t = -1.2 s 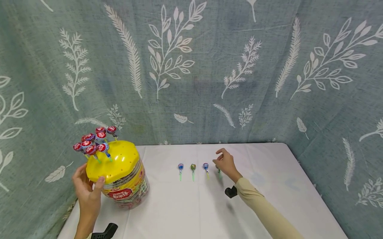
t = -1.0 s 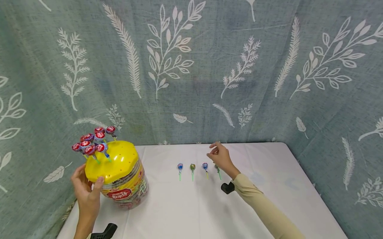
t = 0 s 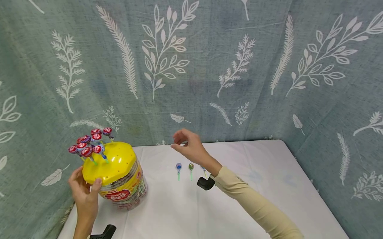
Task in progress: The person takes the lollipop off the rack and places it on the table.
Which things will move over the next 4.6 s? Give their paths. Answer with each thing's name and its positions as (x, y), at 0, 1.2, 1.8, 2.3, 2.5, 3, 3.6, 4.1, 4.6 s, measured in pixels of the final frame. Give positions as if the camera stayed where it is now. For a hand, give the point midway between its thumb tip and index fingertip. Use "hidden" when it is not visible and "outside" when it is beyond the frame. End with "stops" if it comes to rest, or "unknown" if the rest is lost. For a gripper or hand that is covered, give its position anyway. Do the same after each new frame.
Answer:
blue lollipop with green stick: (99, 151) (99, 151) (99, 151) (100, 152) (100, 152) (107, 141) (140, 137) (166, 138) (186, 141)
right hand: (165, 142) (116, 148) (99, 153) (98, 153) (98, 152) (105, 142) (136, 139) (161, 140) (180, 142)

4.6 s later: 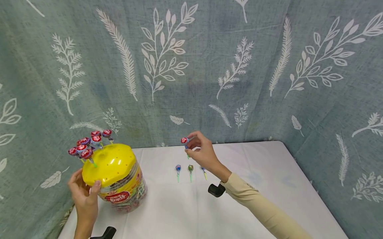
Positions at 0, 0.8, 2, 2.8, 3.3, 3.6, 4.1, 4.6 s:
blue lollipop with green stick: (186, 142) (211, 153) (229, 171) stops
right hand: (179, 144) (205, 155) (223, 171) (221, 162) (202, 150) (186, 149) (163, 143) (140, 136)

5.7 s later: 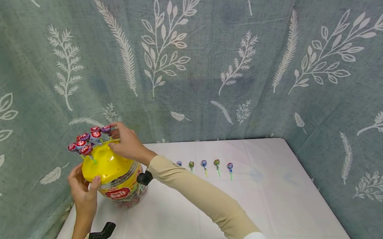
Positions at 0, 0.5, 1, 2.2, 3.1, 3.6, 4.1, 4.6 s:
purple lollipop with yellow stick: (107, 130) (107, 123) (121, 120) (175, 140) (210, 146) (225, 152) (238, 159) (243, 165)
right hand: (102, 134) (101, 123) (115, 121) (168, 140) (203, 147) (217, 152) (230, 159) (236, 165)

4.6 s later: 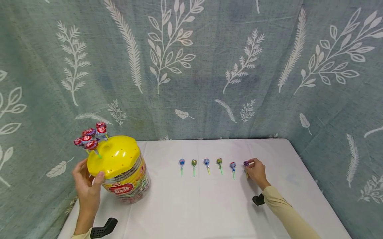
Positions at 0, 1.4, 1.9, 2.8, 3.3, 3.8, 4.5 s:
blue lollipop with yellow stick: (102, 132) (102, 132) (102, 132) (102, 132) (102, 132) (101, 136) (107, 140)
right hand: (239, 164) (205, 143) (180, 133) (126, 131) (102, 138) (99, 139) (110, 138)

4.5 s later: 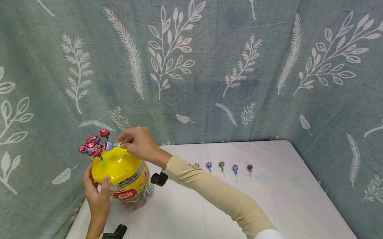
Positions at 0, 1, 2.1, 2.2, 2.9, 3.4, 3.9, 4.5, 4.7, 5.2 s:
blue lollipop with yellow stick: (110, 145) (144, 148) (189, 166) (191, 169) (187, 189) (185, 189) (182, 193) stops
right hand: (114, 143) (142, 151) (182, 169) (183, 172) (179, 190) (178, 191) (176, 180) (167, 160) (162, 153) (142, 142)

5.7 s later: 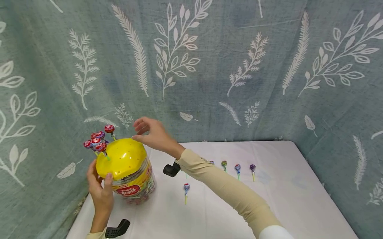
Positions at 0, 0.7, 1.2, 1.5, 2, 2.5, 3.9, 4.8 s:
red lollipop with yellow stick: (109, 129) (110, 129) (109, 125) (119, 117) (139, 123) (157, 132) (192, 170) (201, 191)
right hand: (127, 132) (103, 130) (102, 126) (110, 118) (131, 124) (149, 135) (183, 172) (192, 191)

